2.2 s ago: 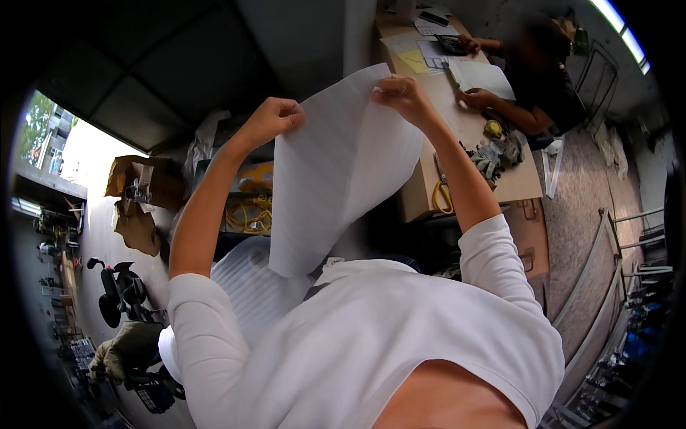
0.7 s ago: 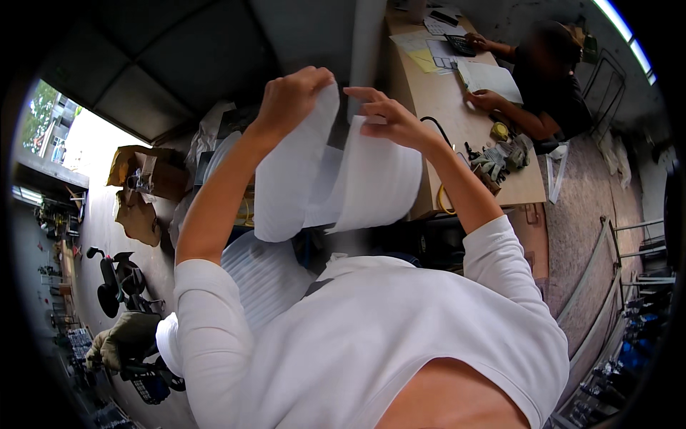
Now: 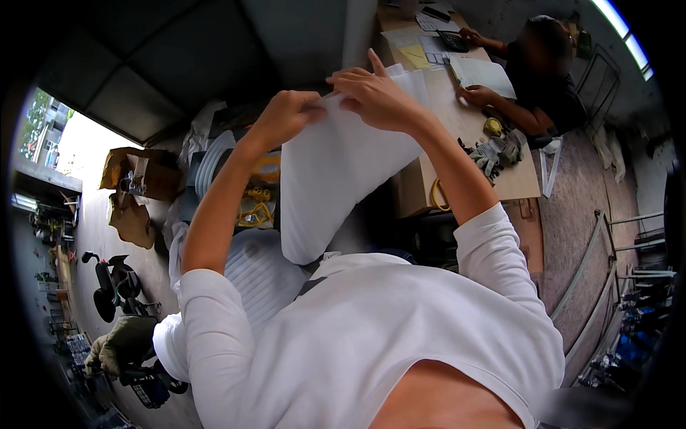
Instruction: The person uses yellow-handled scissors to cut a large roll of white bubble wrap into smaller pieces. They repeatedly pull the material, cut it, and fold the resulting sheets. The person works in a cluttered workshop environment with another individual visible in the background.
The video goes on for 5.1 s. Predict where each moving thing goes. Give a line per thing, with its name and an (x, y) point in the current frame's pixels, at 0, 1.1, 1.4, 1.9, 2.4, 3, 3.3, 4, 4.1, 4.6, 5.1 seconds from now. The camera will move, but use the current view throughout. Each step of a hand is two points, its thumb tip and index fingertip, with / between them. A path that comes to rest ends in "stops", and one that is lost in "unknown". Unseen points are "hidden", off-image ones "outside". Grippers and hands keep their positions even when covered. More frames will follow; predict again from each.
stack of white foam pieces: (375, 134) (400, 199) (358, 171) (355, 142) (353, 135) (382, 184) (342, 165) (352, 144) (350, 145) (391, 131) (410, 212)
white foam strip: (316, 182) (239, 173) (284, 186) (292, 182) (272, 180) (250, 178) (297, 148) (279, 190) (279, 193) (278, 167) (224, 156)
left hand: (320, 113)/(321, 112) (205, 84)/(207, 85) (325, 94)/(323, 93) (304, 110)/(306, 110) (244, 79)/(249, 79) (249, 79)/(253, 78) (291, 106)/(288, 107) (304, 105)/(298, 115) (305, 102)/(300, 117) (306, 98)/(302, 110) (143, 91)/(145, 94)
right hand: (351, 100)/(345, 95) (404, 174)/(402, 168) (341, 119)/(336, 113) (329, 101)/(326, 88) (346, 162)/(341, 157) (376, 151)/(372, 143) (350, 113)/(342, 101) (324, 114)/(316, 102) (322, 118)/(317, 107) (354, 155)/(351, 154) (416, 212)/(415, 202)

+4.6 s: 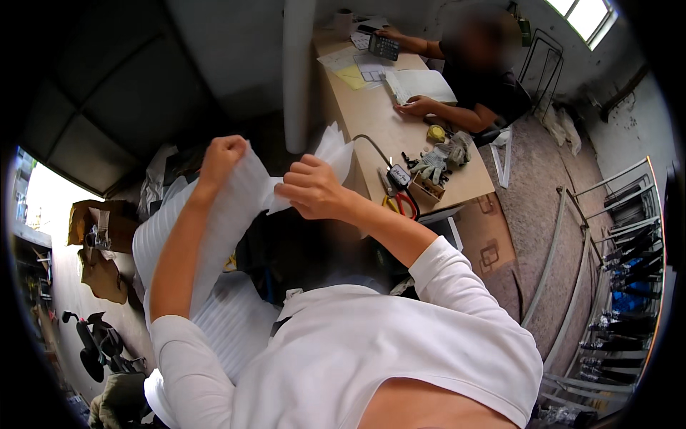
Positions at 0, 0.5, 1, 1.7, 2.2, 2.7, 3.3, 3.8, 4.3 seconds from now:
stack of white foam pieces: (325, 163) (362, 236) (286, 198) (292, 182) (290, 188) (299, 189) (296, 180) (295, 181) (354, 225)
white foam strip: (225, 214) (176, 208) (232, 236) (220, 239) (199, 228) (209, 221) (211, 206) (229, 207) (162, 229)
left hand: (242, 142)/(239, 154) (94, 150)/(96, 152) (274, 164)/(271, 165) (252, 172)/(252, 171) (246, 166)/(247, 165) (253, 165)/(253, 168) (248, 160)/(244, 165) (251, 147)/(253, 154) (116, 179)/(116, 182)
right hand: (292, 193)/(289, 193) (369, 234)/(366, 224) (296, 186)/(293, 173) (274, 170)/(268, 161) (265, 176)/(254, 164) (270, 179)/(264, 167) (278, 164)/(269, 153) (282, 160)/(279, 154) (356, 215)/(349, 212)

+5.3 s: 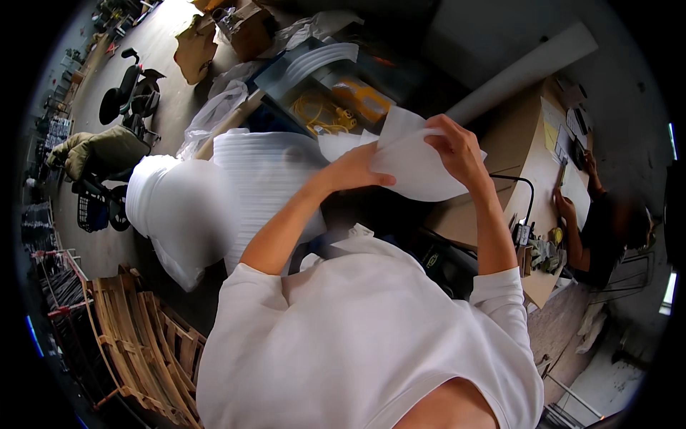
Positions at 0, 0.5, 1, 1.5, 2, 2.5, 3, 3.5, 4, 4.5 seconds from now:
large white foam wrap sheet: (268, 188) (268, 188) (268, 188) (268, 188) (268, 188) (268, 188) (268, 188) (268, 188) (295, 198) (301, 189)
stack of white foam pieces: (413, 161) (329, 158) (268, 192) (149, 179) (155, 194) stops
left hand: (392, 169)/(390, 151) (279, 151)/(274, 146) (222, 196)/(219, 190) (130, 191)/(123, 195) (156, 203)/(160, 207) (115, 227)/(109, 202) (199, 118)/(203, 111) (310, 155)/(314, 157) (299, 149)/(307, 151) (300, 145)/(307, 146)
right hand: (427, 138)/(428, 128) (351, 128)/(349, 129) (269, 143)/(268, 144) (278, 160)/(277, 164) (262, 181)/(262, 181) (118, 176)/(125, 167) (331, 99)/(325, 98) (414, 214)/(413, 210) (496, 255)/(508, 252) (483, 248)/(492, 251)

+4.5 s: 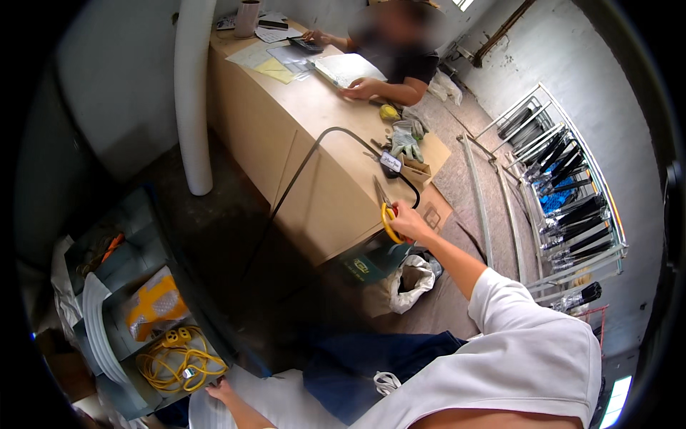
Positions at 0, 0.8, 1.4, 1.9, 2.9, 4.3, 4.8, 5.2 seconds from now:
yellow and red handled scissors: (389, 214) (340, 374) (283, 414) outside outside hidden outside (289, 377)
large white foam wrap sheet: (263, 405) (290, 424) (315, 427) outside outside hidden outside outside
left hand: (203, 386)/(204, 376) outside/(215, 424) outside outside outside unknown
right hand: (391, 223)/(395, 210) (335, 386)/(332, 381) (281, 418)/(272, 404) outside outside unknown

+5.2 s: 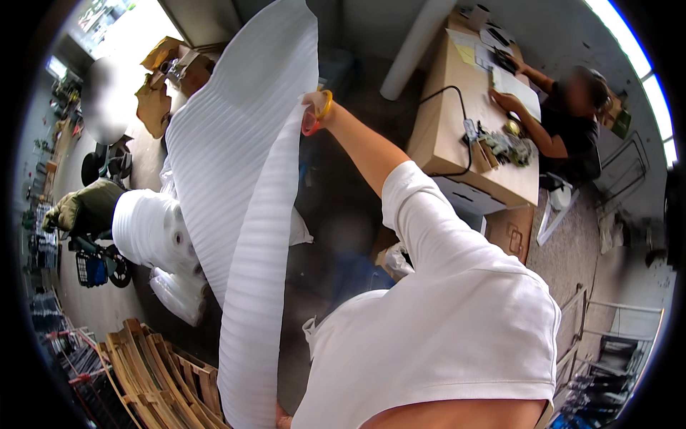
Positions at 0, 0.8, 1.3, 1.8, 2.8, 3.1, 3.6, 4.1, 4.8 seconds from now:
yellow and red handled scissors: (316, 112) (356, 267) (362, 341) (356, 372) (358, 310) (347, 334) (405, 359) (338, 399) (314, 383)
large white foam wrap sheet: (244, 193) (288, 226) (294, 261) (294, 261) (293, 268) (291, 280) (305, 279) (292, 286) (289, 308)
left hand: (269, 395)/(273, 379) (241, 378)/(244, 376) (287, 387)/(290, 383) (292, 396)/(295, 392) (286, 392)/(288, 389) (299, 372)/(313, 372) (294, 360)/(298, 356) stops
right hand: (302, 101)/(302, 107) (346, 259)/(343, 265) (353, 338)/(350, 340) (347, 368)/(346, 367) (352, 300)/(352, 300) (340, 324)/(343, 324) (396, 349)/(403, 349) (334, 388)/(331, 393) (308, 388)/(307, 379)

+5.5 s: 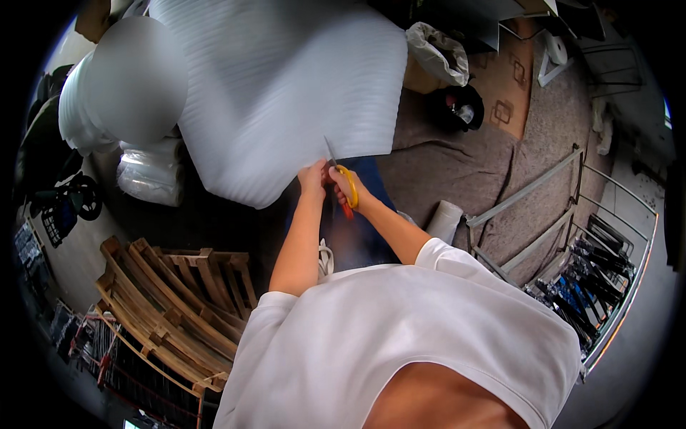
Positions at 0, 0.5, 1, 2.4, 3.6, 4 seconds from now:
yellow and red handled scissors: (343, 182) (341, 176) (339, 164) (306, 107) (283, 78) (296, 57)
large white foam wrap sheet: (284, 102) (283, 105) (277, 111) (244, 107) (230, 44) (232, 15)
left hand: (323, 158)/(324, 162) (323, 170)/(324, 172) (328, 183)/(329, 186) (317, 270)/(317, 273) (275, 100)/(258, 79) (275, 83)/(275, 66)
right hand: (331, 167)/(330, 181) (329, 158)/(328, 176) (326, 145)/(325, 160) (294, 95)/(294, 106) (283, 71)/(284, 74) (286, 49)/(286, 59)

